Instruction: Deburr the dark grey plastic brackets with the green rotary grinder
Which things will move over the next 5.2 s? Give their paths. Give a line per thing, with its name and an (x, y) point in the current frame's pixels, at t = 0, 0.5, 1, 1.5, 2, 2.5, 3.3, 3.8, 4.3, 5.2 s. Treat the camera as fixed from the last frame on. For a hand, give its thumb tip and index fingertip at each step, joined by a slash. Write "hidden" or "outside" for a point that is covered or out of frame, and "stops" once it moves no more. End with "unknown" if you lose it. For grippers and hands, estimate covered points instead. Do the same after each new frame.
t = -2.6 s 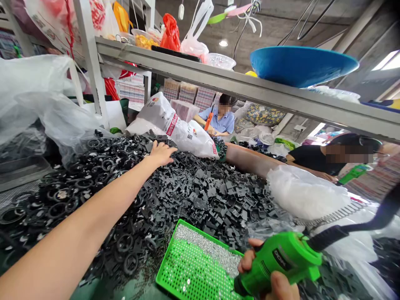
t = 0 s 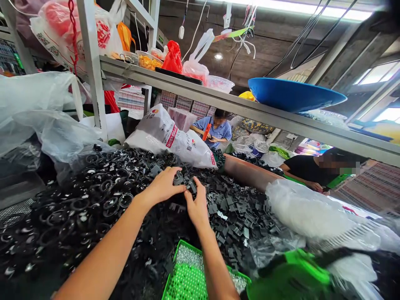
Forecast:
handful of dark grey brackets: (186, 181) (182, 205) (187, 207) (175, 204) hidden hidden hidden hidden hidden hidden
left hand: (185, 186)/(182, 170) (177, 213)/(175, 186) (180, 206)/(188, 200) (169, 199)/(175, 190) (171, 268)/(179, 250) outside outside outside (132, 274)/(138, 264) outside
right hand: (188, 191)/(193, 177) (187, 207)/(192, 199) (193, 210)/(193, 198) (182, 208)/(180, 199) (193, 296)/(185, 281) outside outside outside outside outside

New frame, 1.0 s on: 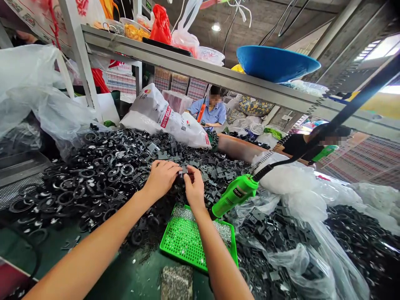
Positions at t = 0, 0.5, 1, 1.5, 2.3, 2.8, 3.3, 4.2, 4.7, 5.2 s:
handful of dark grey brackets: (182, 173) (171, 172) hidden hidden hidden hidden hidden hidden hidden hidden
dark grey base bracket: hidden hidden hidden hidden (184, 290) (183, 296) (179, 287) (172, 275) (182, 291) (174, 287)
left hand: (176, 172)/(182, 167) (165, 166)/(170, 159) (169, 212)/(175, 201) (177, 293)/(187, 281) outside/(187, 275) outside/(185, 282) (139, 222)/(144, 216) (168, 272)/(176, 271) (155, 277)/(162, 264) (163, 277)/(161, 283)
right hand: (187, 175)/(187, 166) (177, 174)/(176, 167) (187, 233)/(182, 224) outside (243, 297)/outside (238, 297)/(237, 296) (200, 278)/(197, 280) (173, 280)/(171, 273) (193, 284)/(192, 298) (179, 286)/outside

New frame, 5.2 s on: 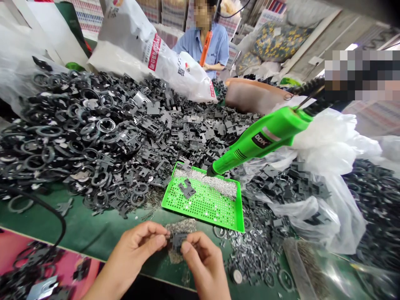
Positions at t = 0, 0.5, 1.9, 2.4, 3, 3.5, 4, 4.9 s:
dark grey base bracket: (179, 242) (183, 244) (187, 239) (181, 250) (181, 248) (186, 247) (183, 249) (184, 250)
dark ring piece with metal tab: hidden hidden hidden hidden (162, 268) (170, 262) (179, 231) (180, 232)
left hand: (166, 235)/(165, 238) (174, 242)/(169, 238) (181, 250)/(188, 247) (150, 231)/(156, 226) (167, 249)/(177, 236) (180, 263)/(171, 273) (179, 251)/(183, 230) (180, 251)/(182, 233)
right hand: (184, 242)/(182, 253) (187, 245)/(187, 258) (193, 240)/(201, 243) (155, 184)/(157, 186) (178, 259)/(174, 246) (185, 277)/(185, 267) (191, 249)/(186, 242) (189, 247)/(188, 246)

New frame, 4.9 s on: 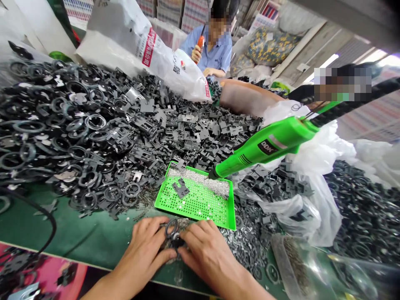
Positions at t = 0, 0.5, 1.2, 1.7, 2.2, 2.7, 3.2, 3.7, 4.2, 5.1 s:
dark grey base bracket: (177, 248) (177, 247) (181, 252) (183, 251) (183, 249) (184, 253) (182, 252) (183, 250) (182, 249) (186, 252)
dark ring piece with metal tab: (173, 231) (171, 233) (174, 238) (174, 237) (174, 237) (176, 239) stops
right hand: (183, 246)/(182, 245) (183, 248)/(180, 245) (185, 238)/(187, 243) (181, 234)/(188, 239) (181, 232)/(185, 237) (180, 236)/(184, 239) (182, 234)/(186, 239) (182, 232)/(187, 238) (184, 232)/(185, 236) (234, 174)/(230, 174)

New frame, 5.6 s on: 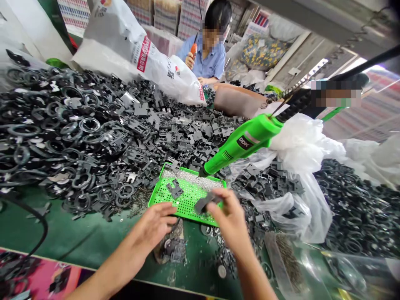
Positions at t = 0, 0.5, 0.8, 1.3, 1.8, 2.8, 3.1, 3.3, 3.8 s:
green rotary power tool: (242, 143) (242, 143) (256, 181) (267, 213) (288, 254) (251, 198) (255, 203) (298, 253) (265, 284)
dark ring piece with metal tab: (170, 239) (175, 226) stops
dark grey notched cover plate: (206, 203) (176, 253) (173, 251) (175, 246) (175, 248) (175, 246) stops
left hand: (165, 224)/(174, 212) (168, 262)/(181, 244) (168, 256)/(177, 240) (173, 253)/(174, 235) (171, 252)/(173, 235) stops
right hand: (209, 199)/(210, 190) (219, 169)/(230, 148) (225, 184)/(228, 171) (258, 223)/(237, 195) (277, 254)/(244, 217) (240, 208)/(221, 184) (248, 216)/(226, 184) (295, 266)/(246, 213) (249, 287)/(208, 254)

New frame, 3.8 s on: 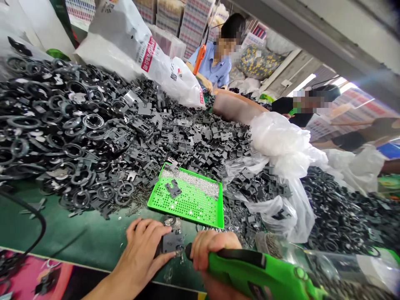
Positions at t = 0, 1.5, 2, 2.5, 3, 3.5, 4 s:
green rotary power tool: (262, 275) hidden hidden (234, 244) (265, 212) (241, 196) (246, 274)
left hand: (169, 248)/(170, 232) (172, 253)/(167, 232) (172, 254)/(168, 232) (173, 255)/(168, 235) (173, 255)/(166, 234) (172, 253)/(169, 231) (165, 250)/(168, 233)

